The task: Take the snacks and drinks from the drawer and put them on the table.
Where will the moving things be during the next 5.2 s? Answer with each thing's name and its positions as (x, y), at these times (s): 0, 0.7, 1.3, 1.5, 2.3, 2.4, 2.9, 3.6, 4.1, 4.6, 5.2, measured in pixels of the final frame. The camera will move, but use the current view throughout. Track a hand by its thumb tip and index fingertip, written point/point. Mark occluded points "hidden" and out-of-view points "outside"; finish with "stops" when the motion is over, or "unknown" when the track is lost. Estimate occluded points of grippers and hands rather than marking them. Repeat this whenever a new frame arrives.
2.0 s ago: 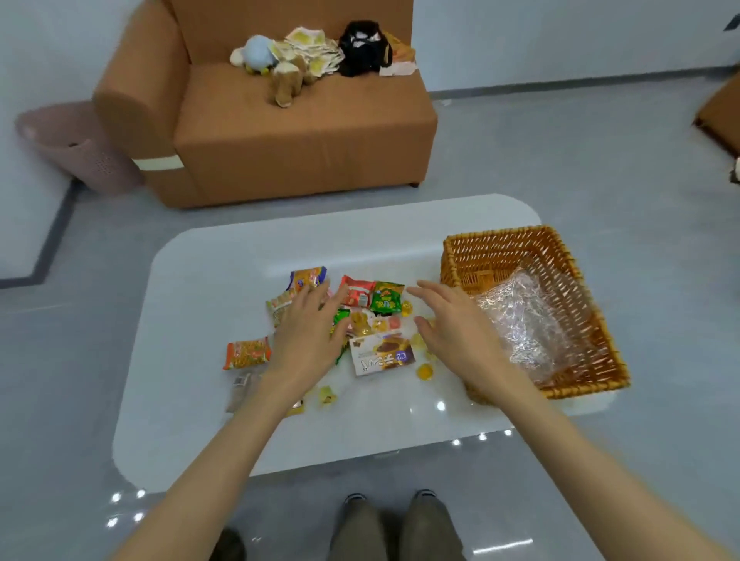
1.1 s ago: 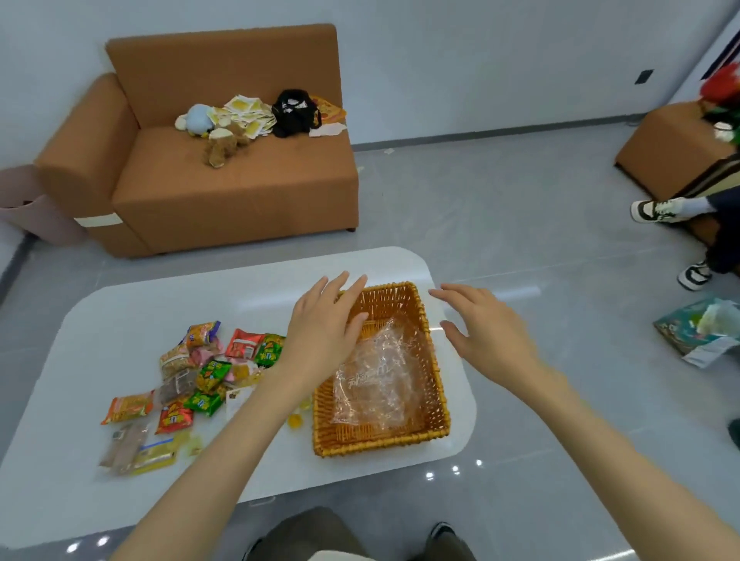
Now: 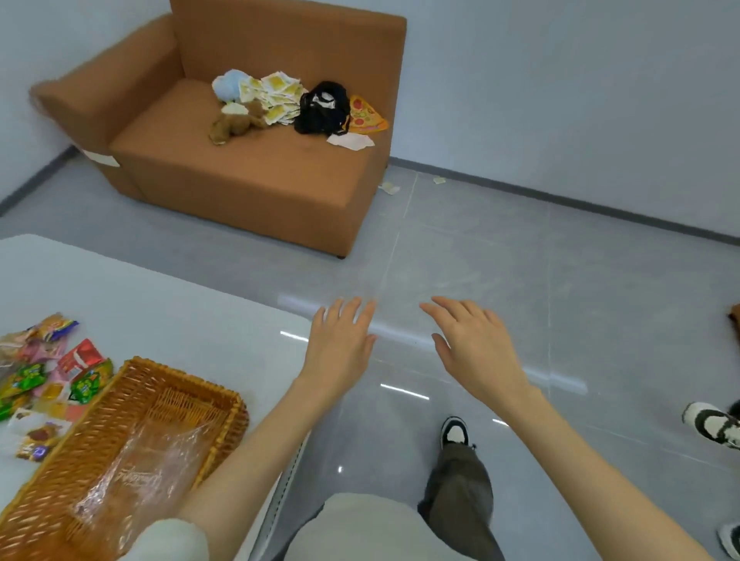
white table drawer: hidden hidden (187, 301) (187, 301) (187, 301) (187, 301) (187, 301) (187, 301) (179, 301) (189, 260) (207, 254)
slim light green juice bottle: hidden hidden hidden hidden hidden hidden hidden hidden hidden (149, 246) (162, 263)
left hand: (367, 346)/(366, 310) (296, 209)/(274, 197) (189, 164)/(163, 164) (152, 162)/(123, 168) (74, 233)/(53, 252) (81, 239)/(62, 259) (155, 276)/(145, 291) (196, 258)/(185, 270) (201, 269)/(185, 279) (186, 258)/(184, 272) (190, 265)/(181, 276)
right hand: (442, 351)/(431, 316) (347, 180)/(324, 171) (215, 127)/(192, 132) (171, 132)/(148, 140) (64, 210)/(55, 228) (67, 217)/(60, 236) (132, 260)/(128, 274) (175, 258)/(171, 271) (191, 272)/(178, 291) (183, 243)/(183, 250) (168, 264)/(155, 276)

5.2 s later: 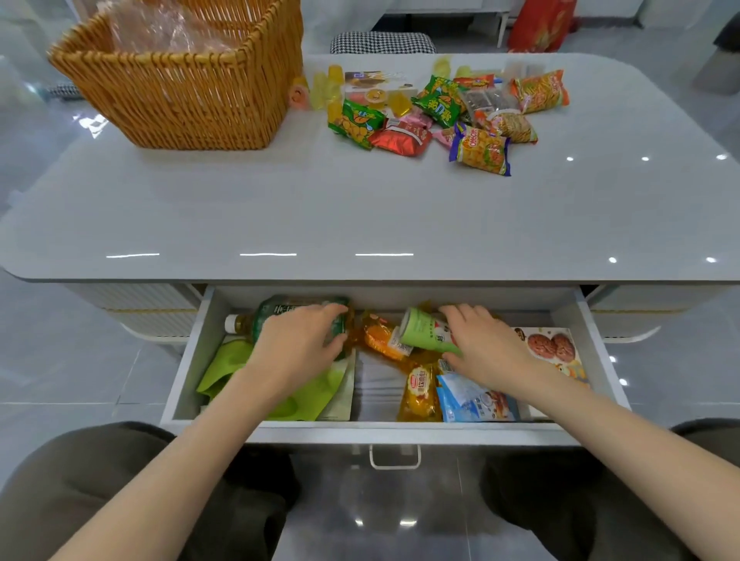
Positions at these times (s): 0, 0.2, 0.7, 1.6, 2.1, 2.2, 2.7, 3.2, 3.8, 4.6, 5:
slim light green juice bottle: (445, 335) (440, 339) (420, 232) (379, 147) (380, 148) (380, 148) (403, 116) stops
large green tea bottle: (295, 316) (295, 316) (295, 316) (295, 316) (295, 316) (295, 316) (295, 316) (295, 316) (288, 327) (280, 335) (275, 209)
left hand: (350, 325)/(352, 290) (329, 353)/(326, 293) (321, 319)/(315, 276) (305, 257)/(301, 218) (304, 252)/(300, 214) (303, 252)/(299, 214) (313, 253)/(309, 212) (248, 286)/(252, 281) (256, 345)/(250, 297) (243, 364)/(251, 286) (238, 213)/(210, 159)
right hand: (440, 347)/(437, 303) (456, 357)/(443, 323) (433, 260)/(429, 212) (393, 149)/(393, 166) (386, 181)/(414, 159) (378, 187)/(420, 161) (383, 163)/(411, 142) (330, 276)/(332, 270) (285, 354)/(297, 286) (294, 389)/(304, 291) (266, 274)/(320, 168)

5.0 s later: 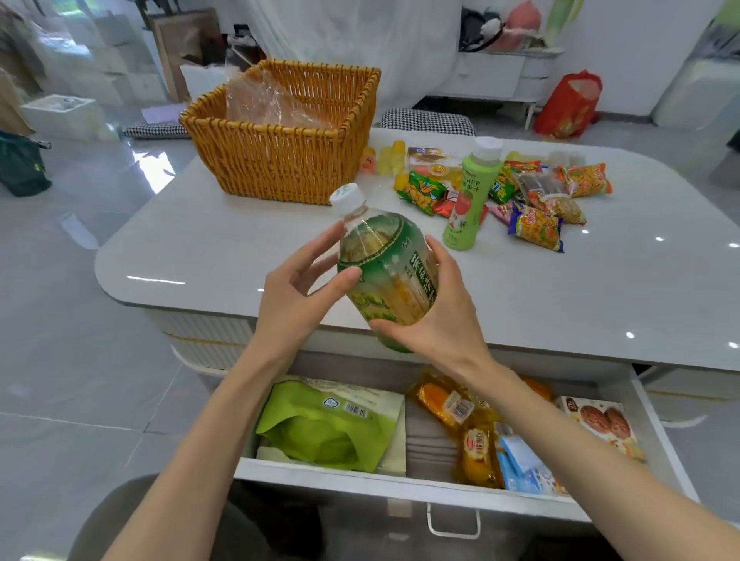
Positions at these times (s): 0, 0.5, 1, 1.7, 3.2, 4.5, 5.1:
large green tea bottle: (387, 268) (375, 235) (369, 183) (368, 171) stops
orange snack packet: (444, 400) (444, 400) (444, 400) (444, 400) (444, 417) (435, 256) (453, 248)
orange snack packet: (478, 453) (478, 453) (478, 453) (478, 453) (485, 445) (509, 265) (526, 258)
left hand: (364, 271)/(343, 223) (346, 246)/(348, 204) (327, 270)/(329, 244) (336, 280)/(337, 268) (423, 414)/(446, 388) (450, 294)/(440, 262) (510, 336)/(514, 327)
right hand: (366, 324)/(422, 236) (345, 273)/(401, 212) (342, 212)/(406, 172) (368, 245)/(386, 214) (487, 438)/(489, 418) (502, 303)/(494, 259) (573, 358)/(563, 350)

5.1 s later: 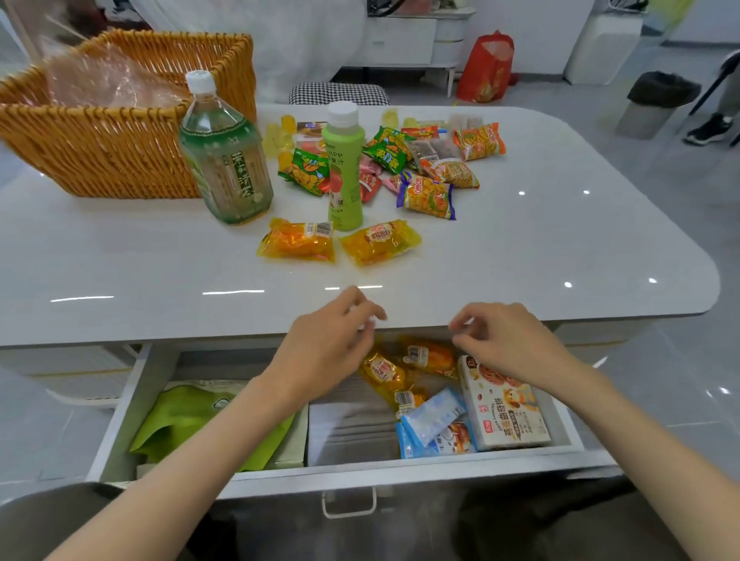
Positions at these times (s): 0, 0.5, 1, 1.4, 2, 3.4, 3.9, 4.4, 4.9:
orange snack packet: (408, 401) (408, 401) (409, 411) (390, 429) (356, 384) (307, 250) (305, 236) stops
orange snack packet: (385, 371) (385, 371) (385, 371) (385, 371) (385, 371) (385, 371) (385, 371) (355, 378) (358, 378)
orange snack packet: (429, 357) (429, 357) (429, 357) (429, 357) (429, 357) (429, 357) (429, 357) (427, 356) (420, 378)
blue and white snack sachets: (434, 426) (434, 426) (434, 438) (431, 439) (419, 410) (404, 246) (416, 238) stops
left hand: (379, 324)/(386, 312) (395, 406)/(415, 381) (389, 416)/(428, 386) (385, 416)/(404, 394) (349, 398)/(356, 350) (332, 284)/(329, 245) (324, 290)/(325, 245) (363, 399)/(373, 361) (360, 414)/(380, 369)
right hand: (451, 334)/(444, 327) (458, 434)/(424, 391) (448, 443)/(438, 415) (456, 444)/(435, 419) (428, 414)/(414, 401) (417, 277)/(399, 250) (404, 275)/(394, 250) (434, 392)/(419, 353) (428, 392)/(409, 352)

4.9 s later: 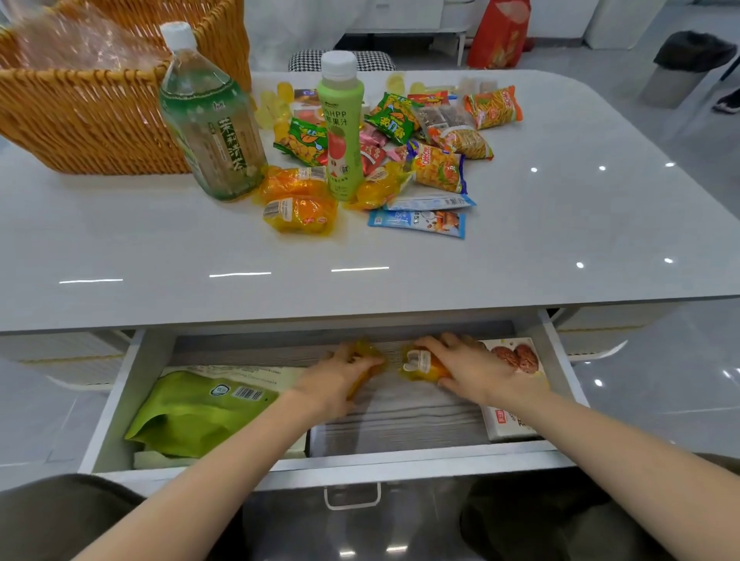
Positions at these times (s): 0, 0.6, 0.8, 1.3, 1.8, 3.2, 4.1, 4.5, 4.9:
orange snack packet: (361, 363) (340, 307) (322, 274) (307, 254) (334, 217) (327, 228) stops
orange snack packet: (427, 363) (420, 289) (420, 254) (413, 249) (404, 203) (412, 168) stops
white cookie box: (515, 389) (515, 389) (515, 389) (515, 389) (515, 389) (439, 372) (418, 261) (416, 242) (435, 208)
left hand: (363, 401)/(384, 355) (322, 326)/(368, 270) (289, 293)/(340, 230) (327, 294)/(332, 245) (350, 253)/(346, 219) (358, 329)/(377, 290) (330, 279)/(341, 248) stops
right hand: (435, 378)/(415, 337) (410, 320)/(428, 266) (416, 268)/(425, 224) (406, 290)/(398, 258) (404, 247)/(406, 208) (448, 406)/(438, 343) (424, 297)/(425, 240) (403, 261)/(388, 232) (433, 227)/(412, 200)

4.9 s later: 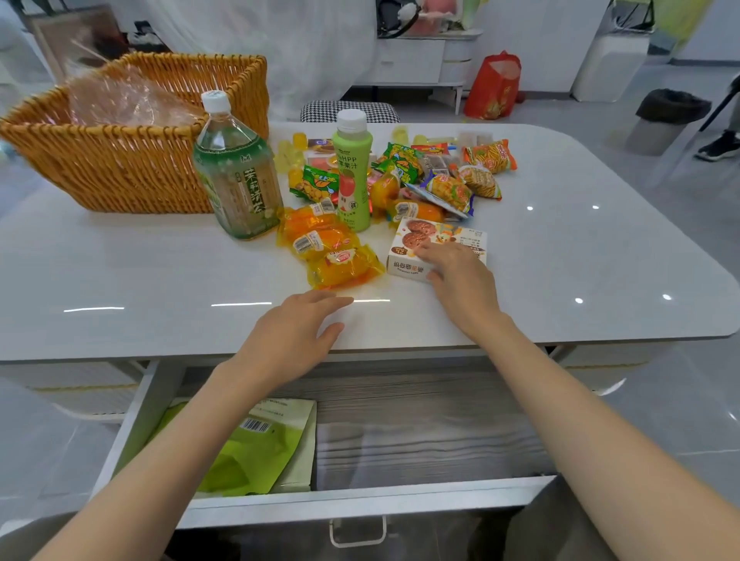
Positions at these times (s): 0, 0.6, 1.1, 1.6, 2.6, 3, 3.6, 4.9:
green snack pouch: (243, 448) (243, 448) (237, 443) (245, 430) (329, 421) (437, 326) (481, 304) (492, 232)
left hand: (344, 316)/(355, 287) (238, 426)/(255, 381) (243, 453)/(265, 399) (247, 454)/(261, 365) (292, 365)/(292, 358) (416, 260)/(415, 239) (426, 316)/(446, 252) (384, 322)/(396, 257)
right hand: (436, 267)/(417, 243) (310, 424)/(302, 413) (296, 421)/(303, 397) (300, 393)/(306, 380) (401, 358)/(400, 339) (521, 274)/(532, 265) (482, 311)/(540, 227) (448, 344)/(446, 297)

